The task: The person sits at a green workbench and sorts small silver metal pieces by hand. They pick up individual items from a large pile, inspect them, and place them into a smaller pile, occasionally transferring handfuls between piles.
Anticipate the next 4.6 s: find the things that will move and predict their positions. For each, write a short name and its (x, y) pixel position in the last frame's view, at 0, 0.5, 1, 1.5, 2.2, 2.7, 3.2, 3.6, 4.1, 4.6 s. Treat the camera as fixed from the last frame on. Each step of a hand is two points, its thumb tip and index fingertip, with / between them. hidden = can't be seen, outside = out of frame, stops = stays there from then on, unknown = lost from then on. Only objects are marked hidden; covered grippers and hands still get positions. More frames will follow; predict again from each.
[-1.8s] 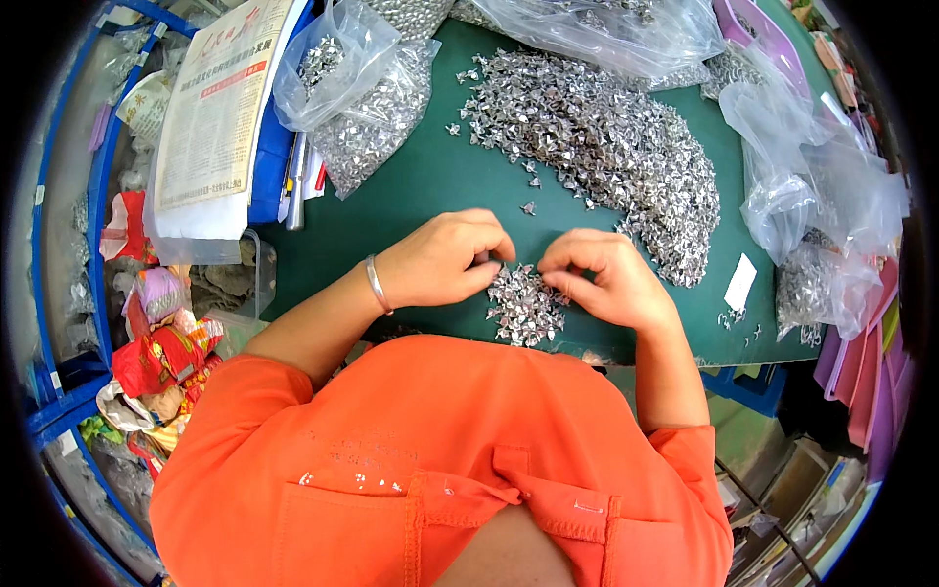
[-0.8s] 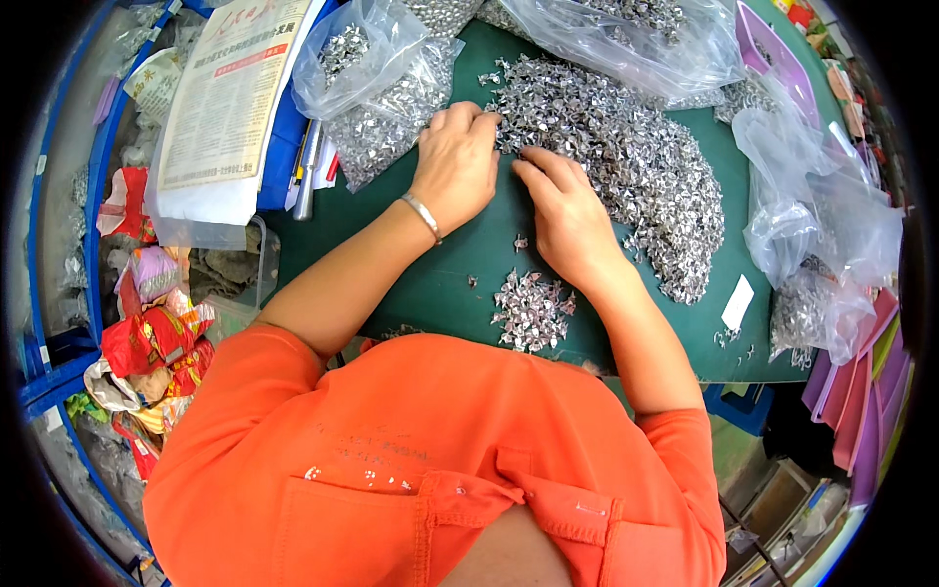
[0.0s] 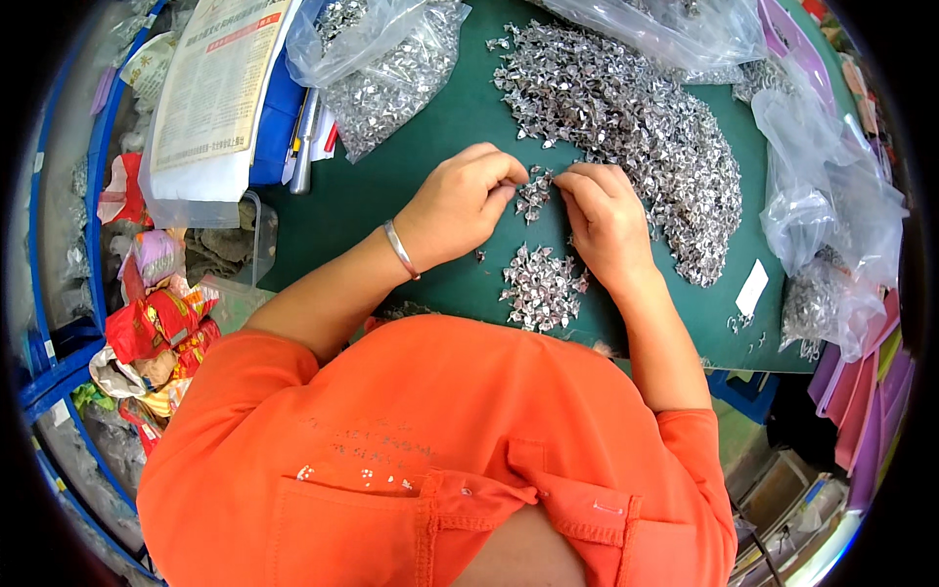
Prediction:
left hand: (509, 190)/(519, 179) (507, 234)/(508, 227) (507, 200)/(513, 185) (501, 251)/(501, 242) (521, 224)/(525, 206) (508, 127)/(506, 117) (391, 16)/outside (527, 159)/(531, 149) (529, 186)/(533, 180) (519, 184)/(526, 175)
right hand: (571, 196)/(565, 181) (565, 219)/(561, 210) (550, 248)/(542, 232) (558, 220)/(561, 214) (568, 195)/(565, 177) (578, 200)/(567, 182) (565, 216)/(558, 206) (561, 212)/(559, 202) (573, 196)/(566, 184) (589, 203)/(587, 192)

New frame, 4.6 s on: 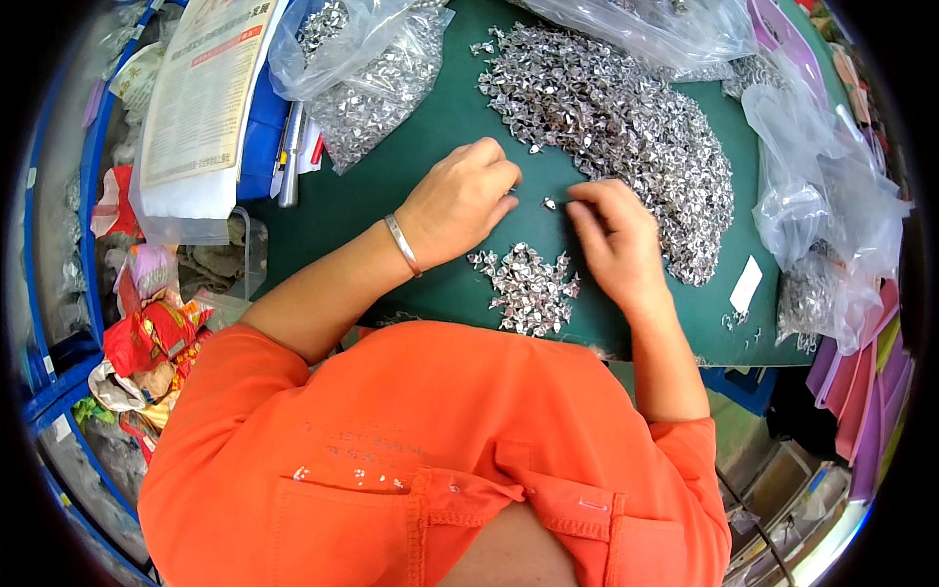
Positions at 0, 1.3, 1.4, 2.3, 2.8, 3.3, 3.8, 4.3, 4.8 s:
small silver metal piece: (550, 204) (550, 204) (550, 204) (550, 204) (550, 204) (536, 256) hidden hidden hidden
left hand: (507, 190)/(513, 180) (506, 185)/(514, 175) (505, 185)/(512, 173) (505, 187)/(514, 176) (502, 204)/(513, 182) (519, 257)/(523, 251) (559, 223)/(570, 220) (508, 207)/(517, 203) (520, 175)/(533, 163)
right hand: (578, 206)/(576, 195) (555, 229)/(556, 219) (552, 232)/(552, 222) (621, 239)/(612, 216) (568, 229)/(566, 221) (632, 239)/(634, 229) (609, 225)/(605, 201) (591, 221)/(589, 201) (595, 248)/(600, 238)

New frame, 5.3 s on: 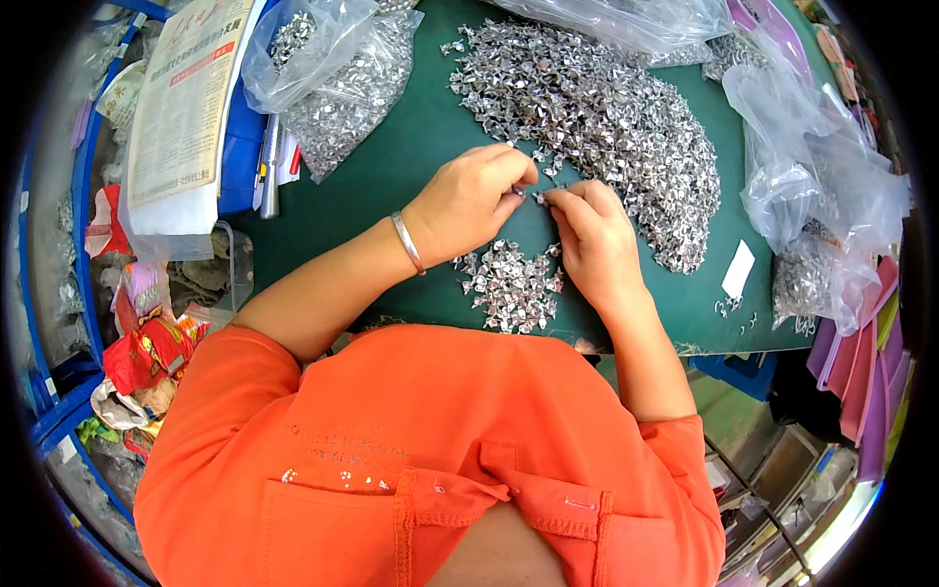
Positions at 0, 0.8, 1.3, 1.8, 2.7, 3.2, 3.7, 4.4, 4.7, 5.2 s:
left hand: (520, 196)/(526, 181) (512, 216)/(514, 207) (536, 183)/(548, 172) (538, 197)/(542, 186) (524, 208)/(534, 194) (390, 51)/(386, 37) (498, 239)/(503, 228) (288, 15)/(276, 7) (451, 69)/(460, 57) (493, 241)/(494, 231)
right hand: (558, 213)/(554, 200) (551, 239)/(546, 220) (583, 205)/(582, 185) (579, 203)/(580, 187) (587, 207)/(591, 195) (570, 194)/(563, 183) (538, 212)/(530, 197) (541, 235)/(537, 225) (554, 196)/(527, 161) (530, 244)/(528, 234)

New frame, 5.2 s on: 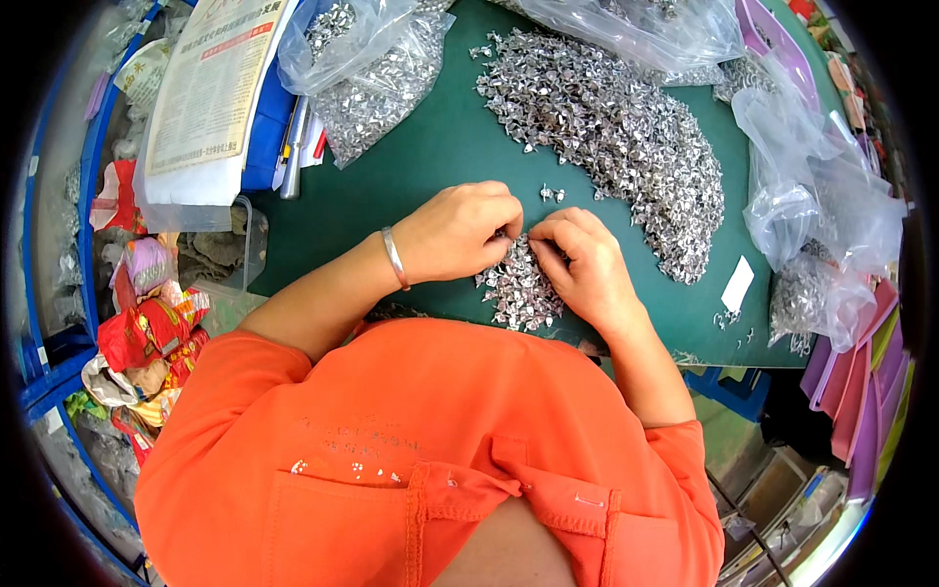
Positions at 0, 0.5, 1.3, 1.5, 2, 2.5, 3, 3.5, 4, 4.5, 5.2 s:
small bunch of silver metal pieces: hidden hidden (501, 115) (522, 159) (521, 160) (521, 160) (521, 160) (521, 160) (521, 160) hidden hidden
left hand: (505, 238)/(507, 228) (532, 204)/(541, 186) (488, 133)/(497, 113) (488, 163)/(511, 145) (522, 213)/(529, 188) (509, 214)/(518, 198) (420, 54)/(412, 40) (518, 209)/(524, 190) (504, 175)/(500, 172) (517, 218)/(519, 210) (494, 185)/(502, 176)
right hand: (540, 243)/(539, 234) (562, 217)/(564, 203) (538, 179)/(514, 143) (562, 201)/(539, 165) (550, 205)/(548, 195) (596, 213)/(594, 204) (548, 189)/(542, 177) (574, 218)/(574, 206) (578, 223)/(573, 212) (558, 195)/(541, 171) (568, 220)/(562, 213)

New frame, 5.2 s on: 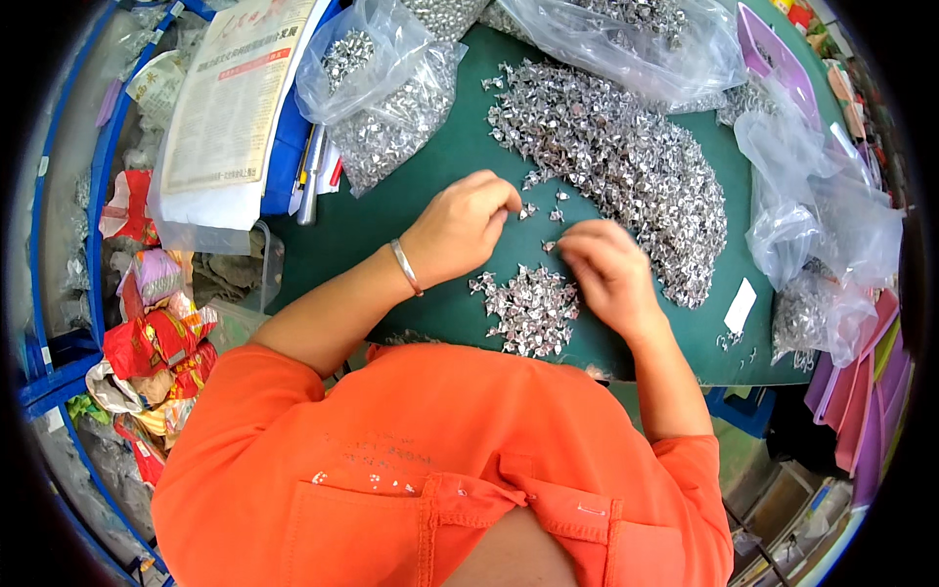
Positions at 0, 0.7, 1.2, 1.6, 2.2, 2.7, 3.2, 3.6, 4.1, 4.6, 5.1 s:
left hand: (504, 214)/(512, 206) (505, 204)/(511, 193) (503, 230)/(506, 220) (524, 264)/(525, 256) (524, 229)/(528, 216) (529, 234)/(535, 225) (479, 197)/(492, 175) (534, 223)/(539, 211) (533, 232)/(538, 220) (503, 188)/(511, 183) (526, 226)/(525, 219)
right hand: (575, 248)/(569, 242) (559, 219)/(556, 214) (557, 242)/(553, 233) (565, 231)/(553, 211) (587, 237)/(583, 226) (563, 262)/(558, 250) (559, 231)/(531, 200) (565, 224)/(562, 208) (557, 238)/(554, 230) (565, 229)/(564, 222) (599, 242)/(600, 237)

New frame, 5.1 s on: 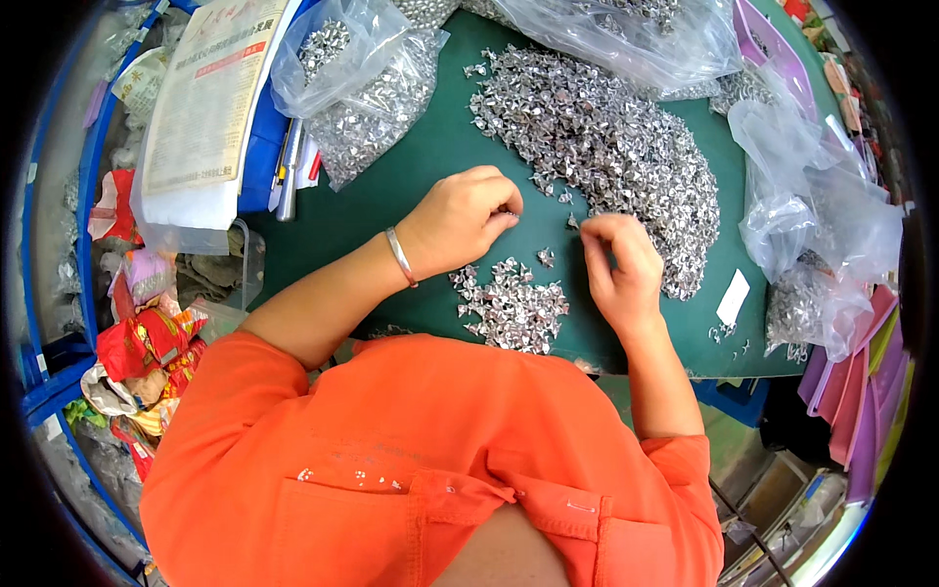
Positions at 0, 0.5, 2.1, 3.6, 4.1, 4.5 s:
left hand: (511, 218)/(510, 211) (523, 247)/(531, 238) (507, 219)/(507, 209) (502, 233)/(510, 215) (503, 230)/(503, 225) (487, 197)/(497, 188)
right hand: (586, 234)/(587, 229) (552, 275)/(547, 267) (553, 227)/(547, 221) (562, 235)/(558, 220) (550, 234)/(531, 203) (561, 227)/(540, 196)

